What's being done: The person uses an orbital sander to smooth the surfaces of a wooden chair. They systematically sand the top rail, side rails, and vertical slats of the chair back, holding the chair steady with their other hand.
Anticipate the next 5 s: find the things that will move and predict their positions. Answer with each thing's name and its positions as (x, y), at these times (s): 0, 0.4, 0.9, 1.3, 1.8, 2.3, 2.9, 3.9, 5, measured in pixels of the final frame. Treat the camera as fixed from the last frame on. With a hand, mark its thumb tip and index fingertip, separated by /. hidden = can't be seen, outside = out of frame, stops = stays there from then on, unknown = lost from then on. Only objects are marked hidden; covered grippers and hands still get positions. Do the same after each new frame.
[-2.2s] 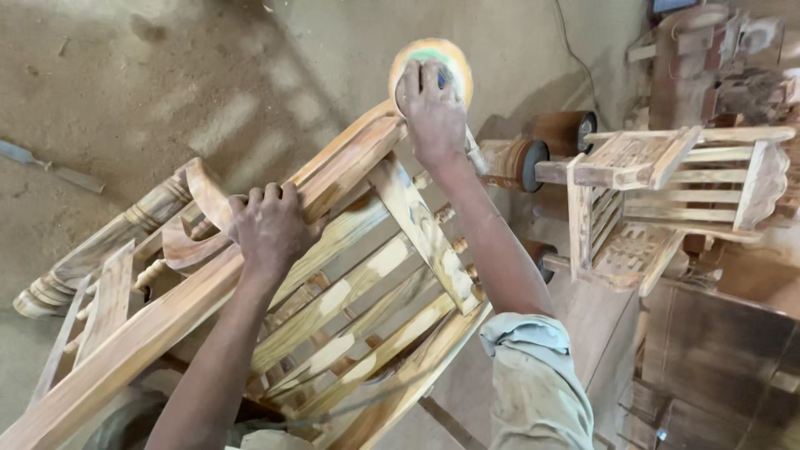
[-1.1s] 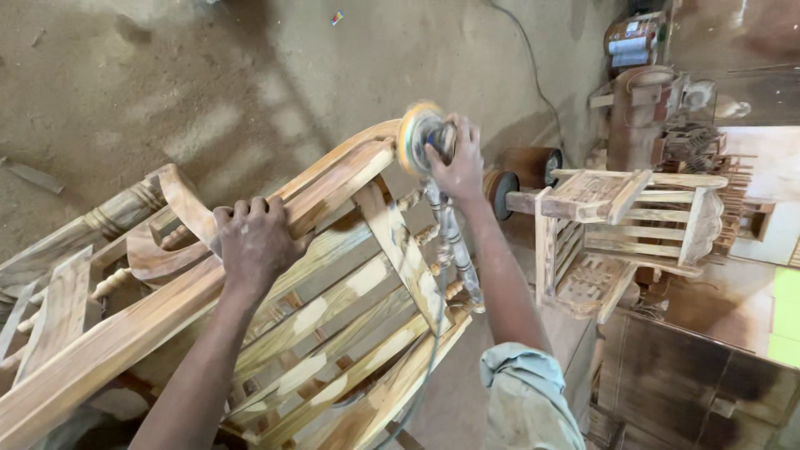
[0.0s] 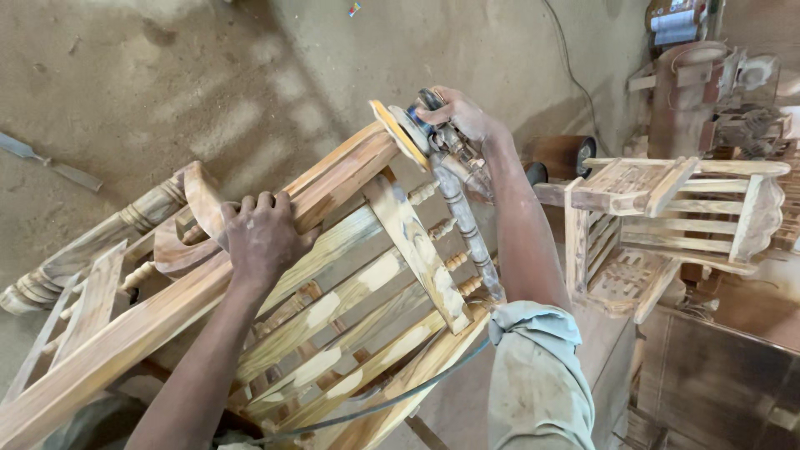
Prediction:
orbital sander with yellow pad: (414, 127) (422, 143) (310, 223) (256, 327) (386, 204) (395, 220) (387, 220) (384, 201) (373, 209)
left hand: (321, 233)/(283, 214) (319, 233)/(281, 214) (270, 221)/(275, 200) (280, 404)/(262, 361) (403, 221)/(364, 182) (386, 237)/(399, 188) (393, 224)/(391, 199) (382, 201)/(398, 179) (367, 203)/(396, 184)
right hand: (416, 115)/(417, 109) (425, 138)/(427, 126) (299, 239)/(339, 209) (243, 330)/(282, 328) (440, 329)/(441, 320) (432, 345)/(432, 352) (429, 347)/(430, 355) (426, 346)/(427, 353) (424, 349)/(424, 354)

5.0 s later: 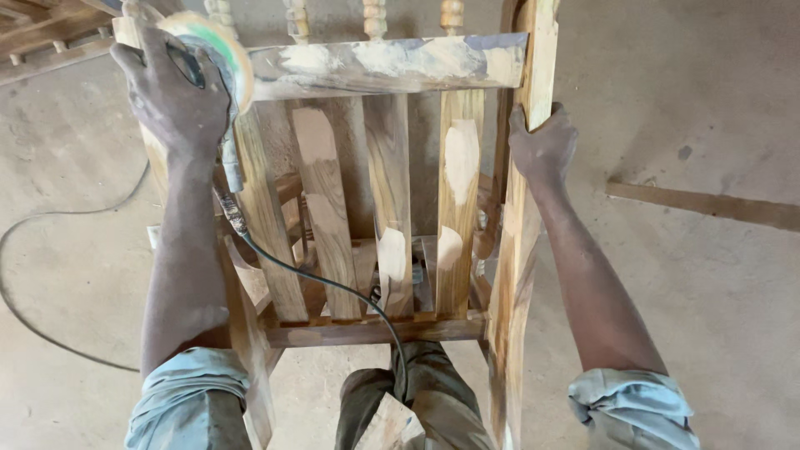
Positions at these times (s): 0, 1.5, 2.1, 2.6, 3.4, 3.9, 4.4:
orbital sander with yellow pad: (200, 67) (256, 196) (207, 59) (204, 55) (349, 72) (195, 27) (197, 33)
left hand: (191, 71)/(142, 20) (259, 191)/(222, 194) (211, 53)/(165, 47) (207, 53)/(139, 26) (375, 82)/(343, 39) (191, 9)/outside (196, 31)/outside

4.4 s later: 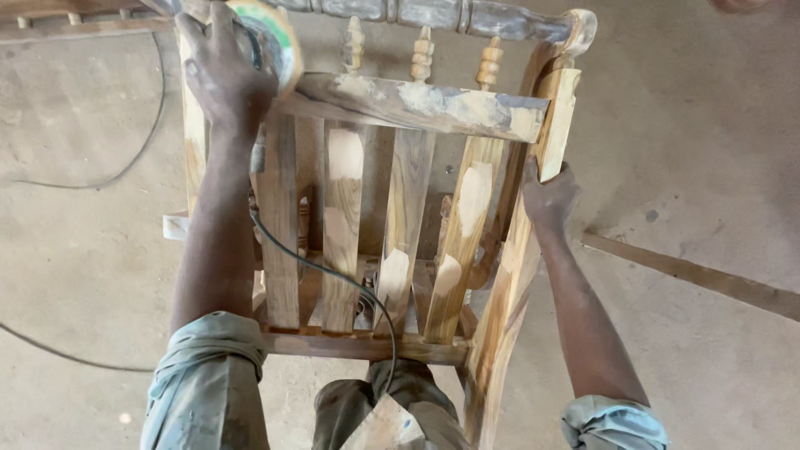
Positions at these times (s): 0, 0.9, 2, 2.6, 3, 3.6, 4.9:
orbital sander with yellow pad: (254, 48) (356, 65) (454, 95) (333, 57) (361, 63) (253, 94) (362, 70)
left hand: (254, 47)/(211, 7) (370, 68)/(340, 27) (475, 118)/(468, 73) (346, 41)/(314, 10) (372, 61)/(345, 26) (264, 95)/(229, 65) (371, 67)/(341, 43)

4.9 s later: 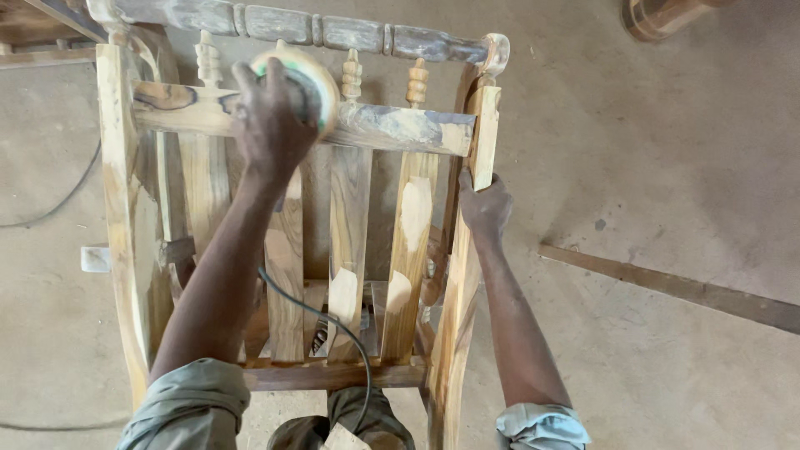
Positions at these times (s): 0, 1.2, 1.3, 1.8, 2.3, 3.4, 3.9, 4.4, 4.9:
orbital sander with yellow pad: (295, 93) (310, 81) (275, 72) (292, 84) (270, 80) (176, 125) (167, 130) (187, 145) (361, 113)
left hand: (304, 89)/(271, 67) (321, 76)/(279, 29) (283, 65)/(233, 19) (304, 85)/(259, 42) (282, 83)/(232, 37) (177, 118)/(125, 97) (156, 126)/(110, 95) (177, 135)/(112, 119) (375, 122)/(346, 91)
right hand: (464, 172)/(478, 177) (462, 170)/(474, 180) (464, 170)/(475, 180) (464, 173)/(473, 180) (466, 172)/(479, 176) (459, 173)/(470, 182) (452, 188)/(464, 197) stops

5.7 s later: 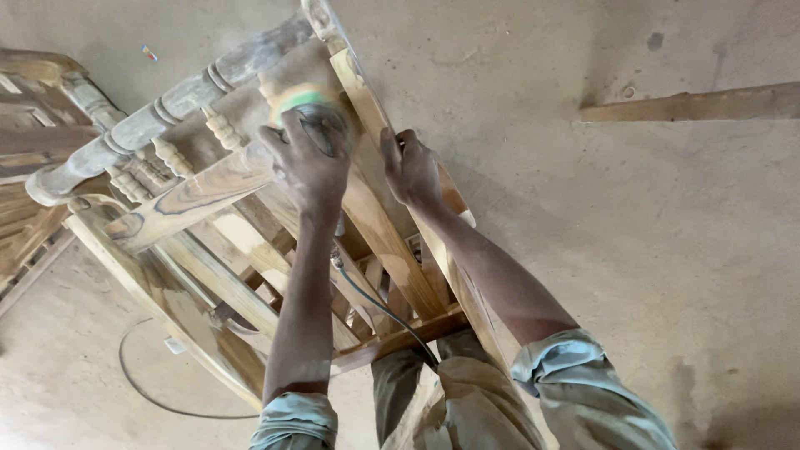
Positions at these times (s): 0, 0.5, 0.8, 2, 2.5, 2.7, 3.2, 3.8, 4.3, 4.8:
orbital sander with yellow pad: (312, 125) (324, 132) (305, 100) (319, 128) (286, 110) (293, 112) (308, 118) (327, 125) (219, 150) (286, 113)
left hand: (340, 130)/(286, 111) (351, 137)/(300, 122) (333, 103)/(270, 90) (333, 134)/(309, 119) (328, 99)/(305, 79) (372, 131)/(355, 119) (362, 107)/(385, 118) (335, 117)/(297, 104) (221, 150)/(183, 139) (307, 119)/(262, 106)
right hand: (382, 130)/(396, 145) (395, 129)/(398, 148) (394, 127)/(396, 148) (392, 124)/(393, 138) (397, 120)/(398, 123) (413, 118)/(422, 119) (394, 122)/(415, 120) (388, 129)/(396, 140) (395, 123)/(399, 142) (394, 121)/(398, 143)

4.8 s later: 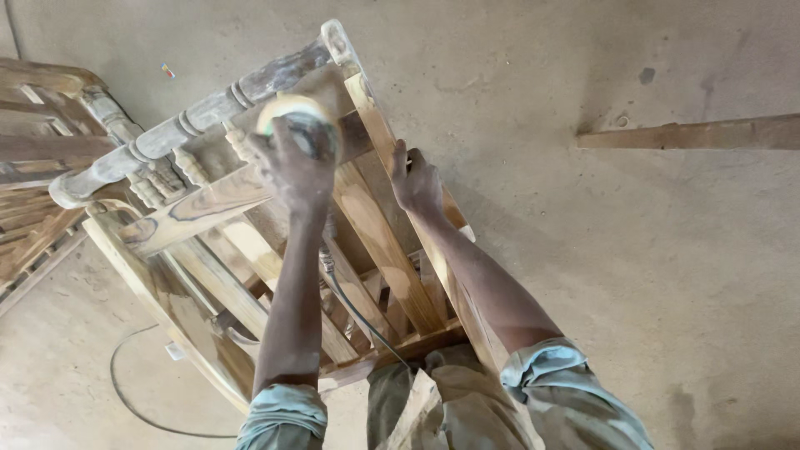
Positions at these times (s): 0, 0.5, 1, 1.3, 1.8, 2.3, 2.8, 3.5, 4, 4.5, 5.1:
orbital sander with yellow pad: (300, 132) (307, 129) (277, 135) (301, 131) (323, 135) (321, 123) (312, 136) (299, 166) (240, 153) (241, 146) (239, 169)
left hand: (319, 139)/(278, 126) (316, 131)/(278, 107) (282, 134)/(237, 117) (308, 130)/(266, 111) (344, 136)/(297, 119) (353, 108)/(303, 102) (265, 255)/(260, 231) (222, 363)/(231, 361) (226, 358)/(240, 358) (221, 359)/(230, 357) (218, 359)/(226, 357)
right hand: (399, 143)/(401, 163) (396, 144)/(400, 163) (397, 148)/(397, 166) (397, 145)/(400, 164) (397, 144)/(400, 163) (357, 196)/(379, 146) (310, 148)/(311, 93) (296, 170)/(292, 144) (234, 150)/(217, 121) (231, 143)/(216, 111) (234, 170)/(215, 145)

